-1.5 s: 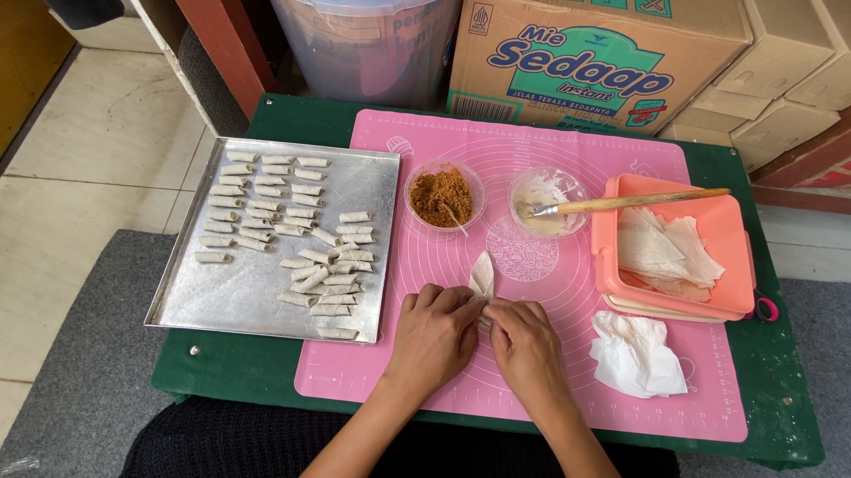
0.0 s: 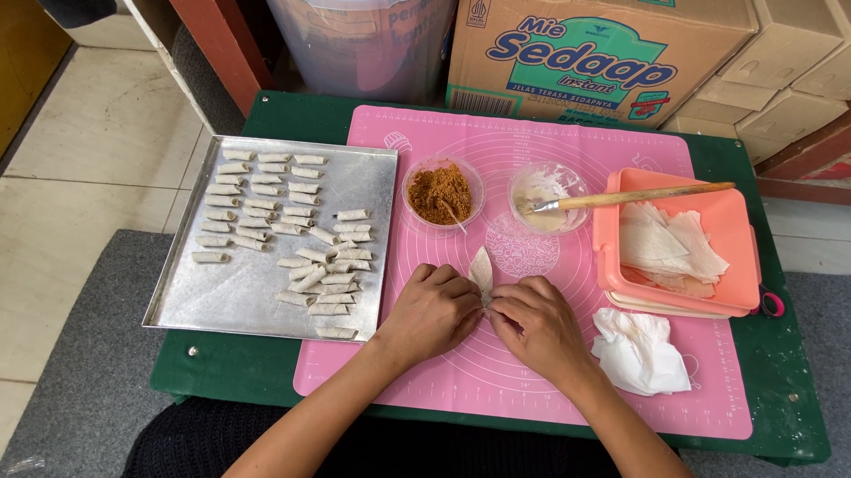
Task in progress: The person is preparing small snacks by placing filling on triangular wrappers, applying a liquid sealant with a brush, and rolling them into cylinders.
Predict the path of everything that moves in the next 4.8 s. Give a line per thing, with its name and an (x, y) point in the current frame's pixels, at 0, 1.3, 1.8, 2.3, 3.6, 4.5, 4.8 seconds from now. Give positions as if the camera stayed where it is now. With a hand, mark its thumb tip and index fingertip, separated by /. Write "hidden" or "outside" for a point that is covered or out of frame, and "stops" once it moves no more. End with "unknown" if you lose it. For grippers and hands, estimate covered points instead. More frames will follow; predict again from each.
left hand: (477, 313)/(471, 308) (472, 308)/(469, 303) (473, 310)/(469, 305) (473, 298)/(463, 303) (473, 291)/(469, 291) (472, 282)/(468, 285) (469, 280)/(469, 277)
right hand: (491, 311)/(490, 311) (492, 306)/(491, 303) (489, 304)/(486, 304) (491, 301)/(490, 298) (494, 290)/(500, 293) (491, 287)/(493, 282) (490, 284)/(491, 283)

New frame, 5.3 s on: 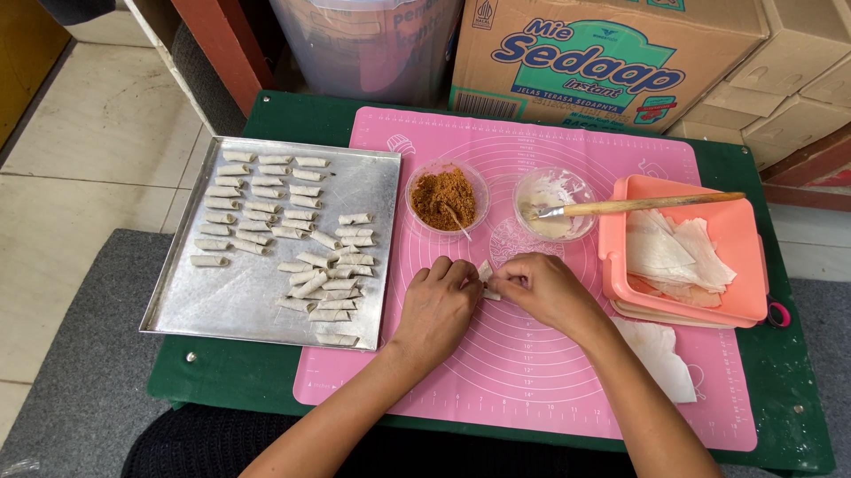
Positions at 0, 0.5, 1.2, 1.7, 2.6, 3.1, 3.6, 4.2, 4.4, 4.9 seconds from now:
white wrapper rolled around filling: (488, 283) (487, 283) (488, 282) (486, 276) (483, 273) (481, 270) (485, 268) (472, 274) (468, 276) (457, 282)
left hand: (475, 292)/(472, 293) (475, 292)/(473, 293) (474, 291)/(471, 292) (477, 290)/(478, 289) (471, 281)/(470, 283) (471, 277)/(472, 280) (473, 275)/(473, 276) (465, 269)/(470, 272) (467, 267)/(472, 270) (434, 290)/(443, 281)
right hand: (497, 292)/(497, 295) (499, 286)/(495, 289) (505, 286)/(498, 281) (496, 291)/(498, 295) (495, 287)/(500, 291) (495, 280)/(499, 285) (498, 273)/(500, 280) (495, 263)/(495, 276) (497, 268)/(495, 273) (456, 300)/(464, 290)

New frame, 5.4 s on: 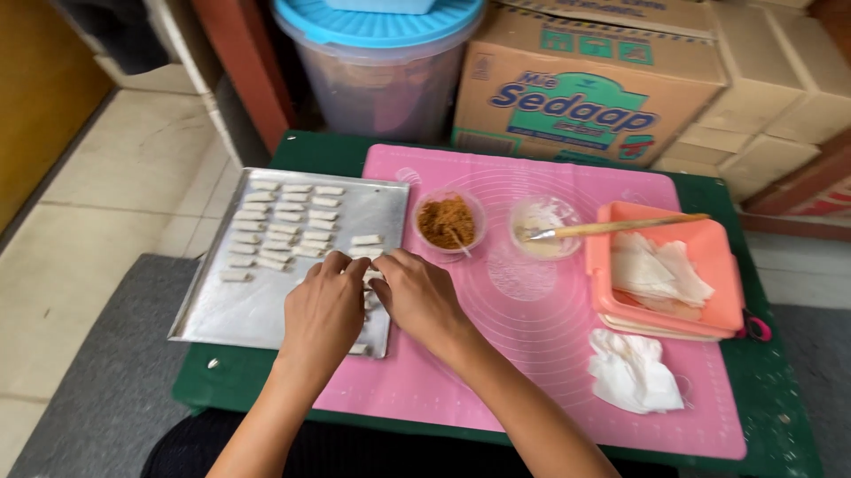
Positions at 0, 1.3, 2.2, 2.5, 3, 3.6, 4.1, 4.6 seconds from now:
white triangular wrapper: hidden (658, 255) (553, 274) (486, 294) (483, 302) stops
small clear plastic spoon: (460, 244) (460, 244) (460, 244) (460, 244) (460, 244) (465, 229) (464, 231) (470, 224)
left hand: (349, 295)/(364, 271) (628, 260)/(629, 266) (538, 286)/(536, 275) (481, 333)/(484, 329) (466, 348)/(469, 336) (434, 253)/(415, 235) (433, 245)/(416, 228) (431, 245)/(413, 225)
right hand: (373, 284)/(375, 274) (670, 286)/(659, 286) (566, 278)/(562, 263) (514, 306)/(496, 303) (520, 309)/(492, 294) (476, 236)/(479, 242) (475, 231)/(480, 243) (481, 229)/(484, 237)

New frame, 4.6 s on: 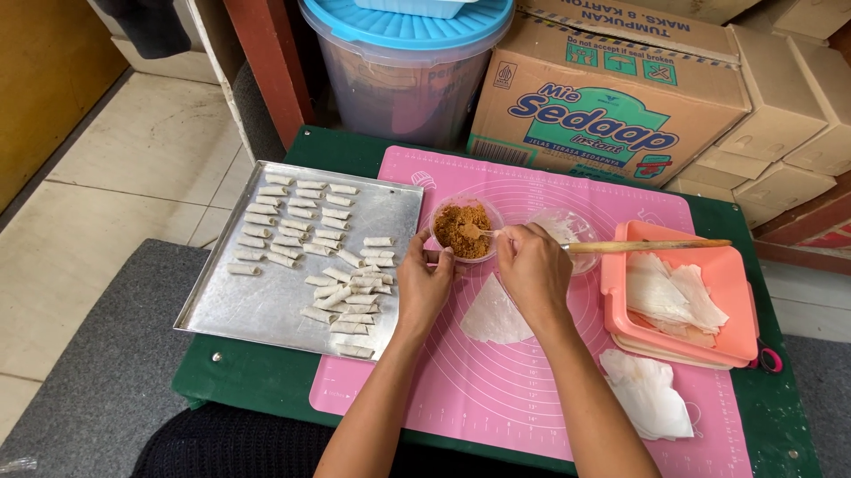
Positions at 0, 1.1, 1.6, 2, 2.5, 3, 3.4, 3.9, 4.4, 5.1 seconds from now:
small clear plastic spoon: (487, 232) (475, 246) (478, 253) (469, 246) (492, 239) (525, 304) (524, 313) (517, 326) (520, 330) (519, 320)
left hand: (447, 252)/(430, 229) (445, 252)/(433, 227) (443, 251)/(429, 227) (443, 251)/(429, 226) (444, 252)/(428, 228) (474, 326)/(474, 316) (473, 335)/(473, 326) (473, 336)/(473, 330) (461, 335)/(466, 325) (458, 337)/(466, 323)
right hand: (499, 239)/(502, 246) (495, 249)/(487, 254) (492, 252)/(495, 259) (484, 247)/(483, 255) (517, 245)/(508, 243) (550, 307)/(540, 309) (547, 317)/(543, 319) (543, 336)/(541, 337) (545, 333)/(541, 338) (541, 329)/(535, 326)

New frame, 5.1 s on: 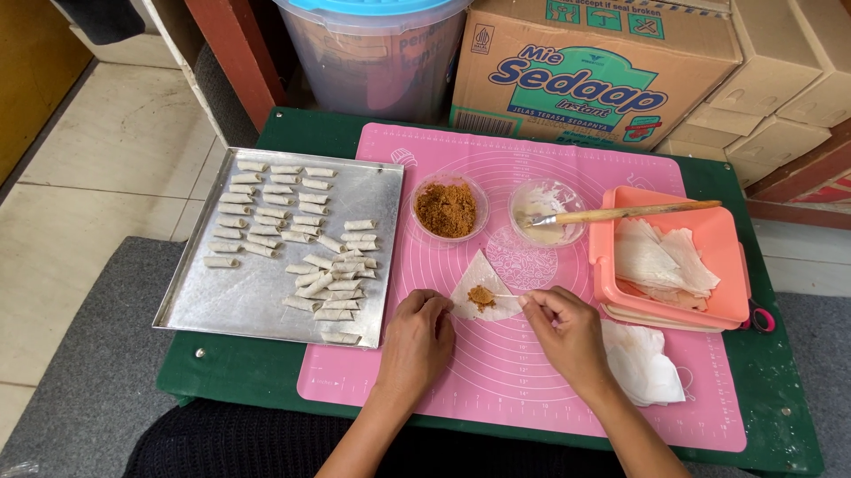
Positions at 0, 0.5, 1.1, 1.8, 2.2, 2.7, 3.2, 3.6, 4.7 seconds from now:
small clear plastic spoon: (503, 296) (474, 218) (456, 227) stops
wooden-handled brush: (620, 212) (620, 212) (620, 212) (615, 207) (639, 206) (618, 204) (660, 222) (593, 250) (579, 248)
left hand: (441, 317)/(449, 302) (448, 314)/(450, 303) (463, 304)/(463, 290) (509, 252)/(518, 247) (509, 251)/(518, 249) (512, 254)/(522, 250) (486, 267)/(517, 235) (450, 307)/(452, 292) (451, 309)/(451, 303)
right hand: (524, 304)/(518, 302) (491, 226)/(491, 228) (648, 209)/(673, 225) (661, 194)/(661, 193) (687, 194)/(702, 198) (656, 187)/(681, 199) (723, 214)/(732, 232) (645, 236)/(659, 241) (622, 234)/(645, 233)

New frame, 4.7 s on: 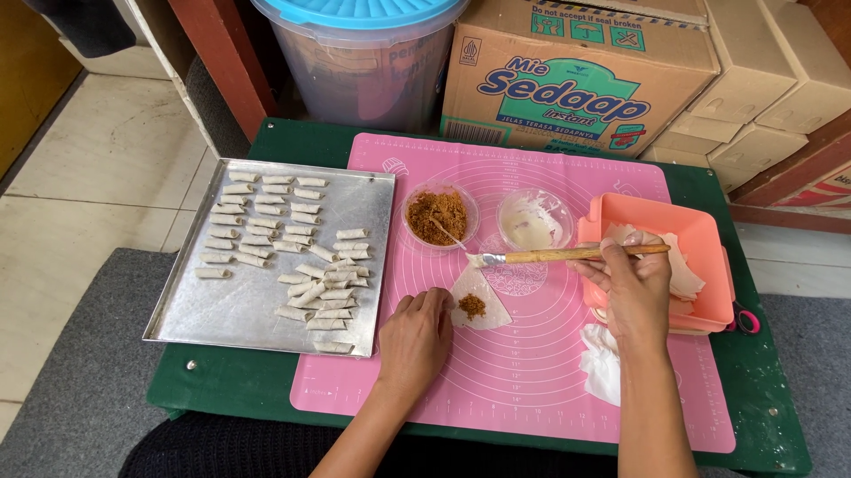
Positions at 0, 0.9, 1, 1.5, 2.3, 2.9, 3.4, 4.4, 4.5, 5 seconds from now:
wooden-handled brush: (569, 254) (579, 249) (574, 253) (584, 251) (580, 251) (579, 248) (580, 242) (618, 222) (612, 219) (607, 212)
right hand: (610, 239)/(633, 238) (623, 237)/(645, 235) (617, 238)/(640, 236) (628, 237)/(643, 243) (625, 234)/(648, 233) (620, 230)/(637, 233) (621, 227)/(645, 226) (660, 223)/(684, 213) (652, 214)/(675, 209) (661, 214)/(685, 200)

